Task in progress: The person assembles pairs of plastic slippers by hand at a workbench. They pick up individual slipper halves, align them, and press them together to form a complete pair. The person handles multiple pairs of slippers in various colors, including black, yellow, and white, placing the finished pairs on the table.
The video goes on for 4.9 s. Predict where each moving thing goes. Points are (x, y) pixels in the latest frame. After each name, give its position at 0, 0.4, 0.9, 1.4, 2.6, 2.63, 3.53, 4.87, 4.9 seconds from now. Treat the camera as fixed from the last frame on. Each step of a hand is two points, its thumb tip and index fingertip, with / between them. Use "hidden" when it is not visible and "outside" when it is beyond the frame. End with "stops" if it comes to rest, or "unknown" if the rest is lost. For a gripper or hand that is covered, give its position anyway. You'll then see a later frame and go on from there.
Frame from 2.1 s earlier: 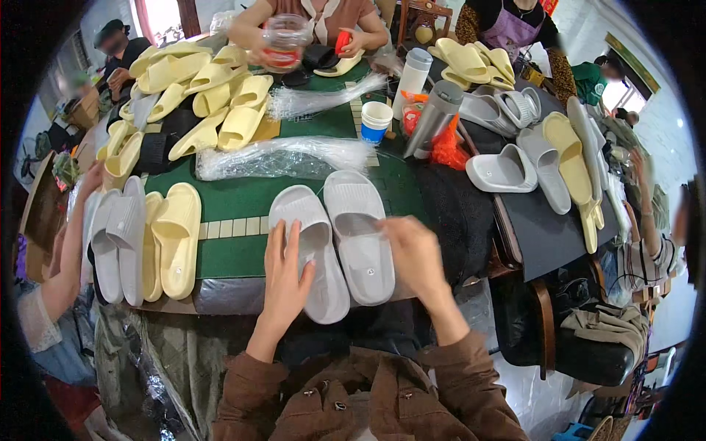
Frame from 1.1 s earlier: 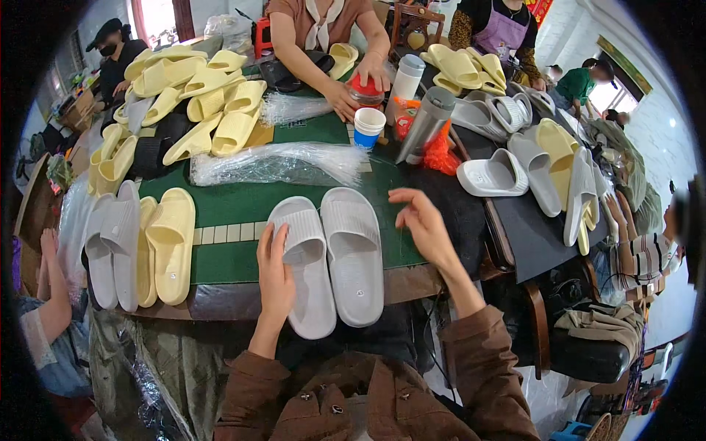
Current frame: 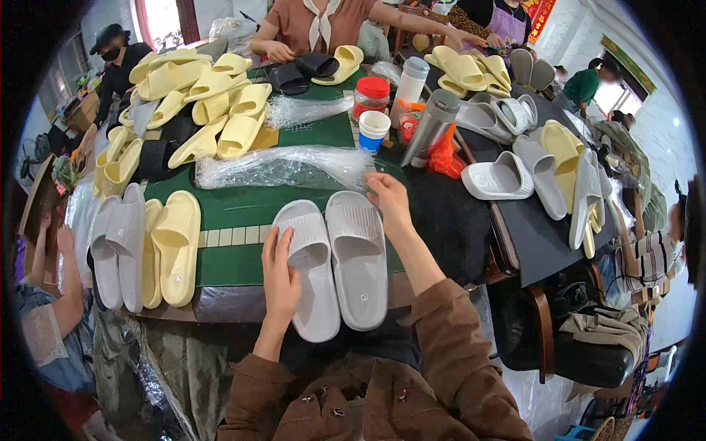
thin clear plastic tie: hidden hidden hidden (373, 168) (340, 319) (340, 319) (301, 347) (342, 341) (342, 341)
left hand: (285, 271)/(288, 231) (289, 270)/(290, 231) (287, 269)/(289, 231) (290, 270)/(291, 232) (326, 292)/(329, 268) (329, 295)/(330, 270) (260, 295)/(267, 285) (313, 310)/(312, 292) (316, 307)/(311, 287)
right hand: (366, 180)/(361, 178) (353, 177)/(357, 176) (365, 175)/(364, 175) (382, 161)/(381, 162) (338, 364)/(329, 361) (338, 370)/(329, 367) (371, 353)/(365, 356) (360, 278)/(357, 266) (359, 277)/(356, 265)

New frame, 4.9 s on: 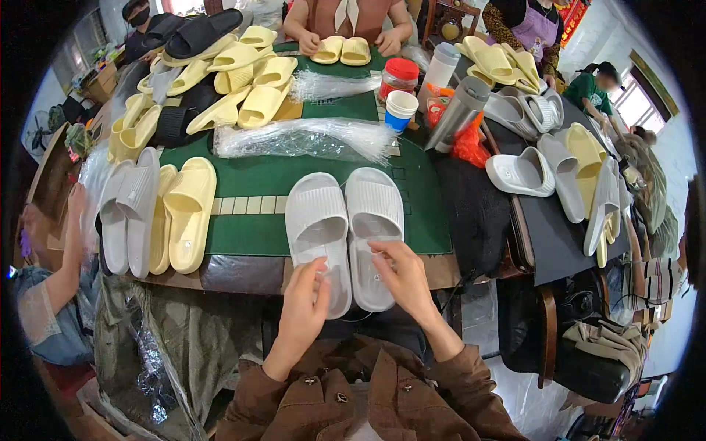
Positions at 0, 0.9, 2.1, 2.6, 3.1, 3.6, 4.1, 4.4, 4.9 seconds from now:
thin clear plastic tie: (351, 321) hidden hidden (343, 176) (337, 176) (344, 179) (345, 174) (344, 168) (345, 166)
left hand: (327, 284)/(324, 262) (357, 231)/(342, 224) (363, 228)/(346, 232) (365, 229)/(345, 234) (365, 229)/(345, 231) (365, 228)/(344, 230) (345, 190)/(340, 178) (339, 167)/(339, 167) (336, 169)/(338, 169)
right hand: (374, 257)/(373, 244) (350, 224)/(356, 221) (370, 174)/(379, 171) (393, 187)/(398, 178) (367, 156)/(369, 158) (331, 163)/(330, 165) (350, 155)/(344, 154) (349, 159)/(345, 156) (354, 151)/(342, 151)

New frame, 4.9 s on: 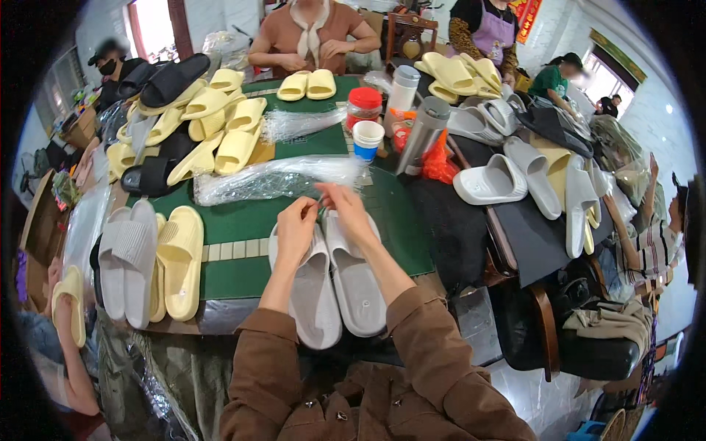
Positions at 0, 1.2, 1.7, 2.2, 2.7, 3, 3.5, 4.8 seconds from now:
pale grey slipper (right foot): (535, 178) (535, 178) (535, 178) (535, 178) (535, 178) (535, 178) (535, 178) (558, 230)
left hand: (312, 207)/(314, 206) (312, 207)/(313, 206) (314, 207)/(313, 205) (302, 206)/(303, 203) (297, 209)/(288, 183) (294, 210)/(287, 185) (297, 210)/(295, 191) (299, 211)/(300, 195)
right hand: (327, 188)/(315, 188) (321, 197)/(315, 195) (316, 201)/(311, 198) (333, 184)/(323, 186) (369, 176)/(359, 179) (452, 182)/(439, 186) (510, 184)/(518, 174) (577, 243)/(577, 222)

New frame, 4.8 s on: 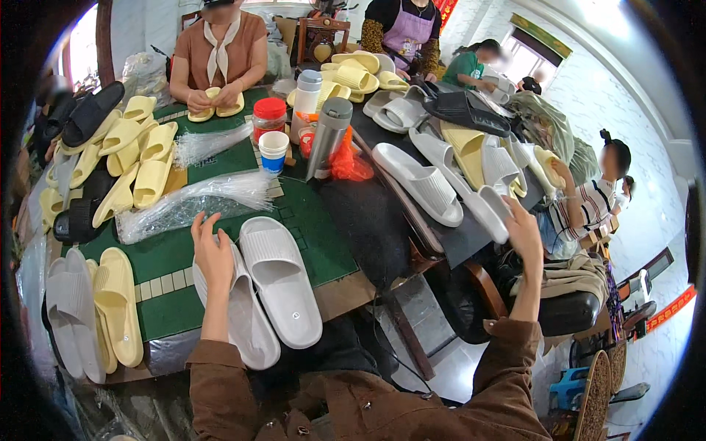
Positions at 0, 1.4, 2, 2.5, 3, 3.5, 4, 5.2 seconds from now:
light grey slipper (left foot): (243, 305) (227, 299) (160, 312) (142, 315) stops
light grey slipper (right foot): (280, 282) (279, 281) (204, 293) (183, 302) stops
pale grey slipper (left foot): (417, 184) (401, 210) (373, 223) (215, 293) (234, 293) stops
pale grey slipper (right foot): (481, 207) (414, 182) (397, 206) (276, 284) (282, 281) stops
left hand: (217, 233)/(215, 217) (273, 299)/(261, 276) (189, 305)/(182, 290) (166, 310)/(161, 296) (191, 309)/(176, 288) (235, 310)/(213, 271) (231, 264)/(229, 247) (217, 269)/(223, 253)
right hand: (504, 215)/(501, 195) (427, 184)/(433, 183) (420, 209)/(425, 207) (270, 274)/(266, 268) (299, 269)/(293, 235) (303, 267)/(284, 233) (259, 210)/(243, 201) (264, 214)/(260, 204)

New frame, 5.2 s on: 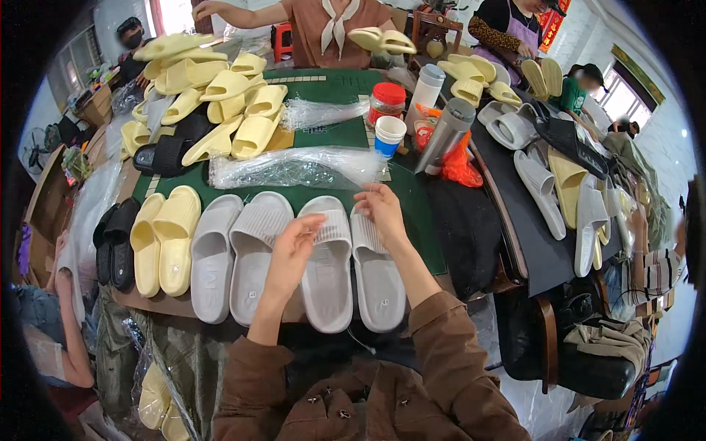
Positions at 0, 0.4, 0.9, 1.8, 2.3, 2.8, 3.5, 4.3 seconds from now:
thin clear plastic tie: hidden (384, 189) (412, 234) (357, 356) (356, 331) (353, 343) hidden hidden
left hand: (312, 235)/(323, 220) (328, 274)/(344, 261) (302, 277)/(313, 259) (349, 294)/(349, 287) (326, 297)/(338, 296) (325, 302)/(337, 302) (364, 289)/(333, 245) (363, 281)/(340, 239)
right hand: (368, 193)/(366, 183) (386, 192)/(392, 177) (416, 230)/(413, 227) (356, 272)/(344, 277) (380, 251)/(362, 247) (387, 277)/(381, 275) (374, 262)/(375, 247) (357, 253)/(367, 256)

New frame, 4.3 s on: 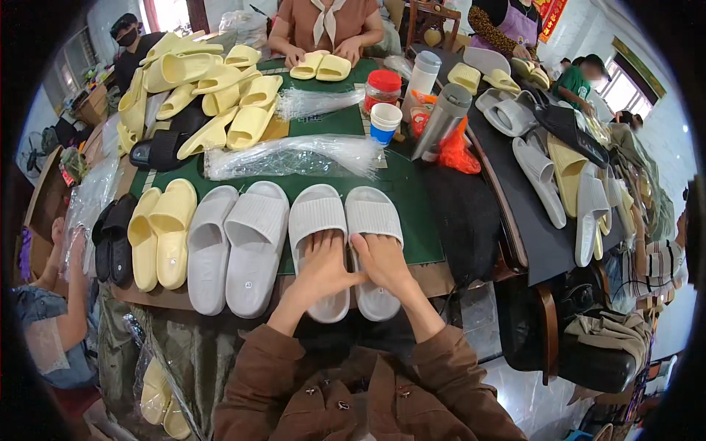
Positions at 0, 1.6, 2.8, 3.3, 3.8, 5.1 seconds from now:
left hand: (359, 270)/(335, 228) (361, 248)/(338, 235) (331, 182)/(331, 181) (331, 183)/(331, 184) (335, 187)/(334, 185) (323, 190)/(330, 178)
right hand: (353, 242)/(363, 245) (345, 184)/(345, 181) (343, 179)/(340, 177) (344, 182)/(338, 177) (343, 183)/(336, 176) (549, 187)/(541, 183)

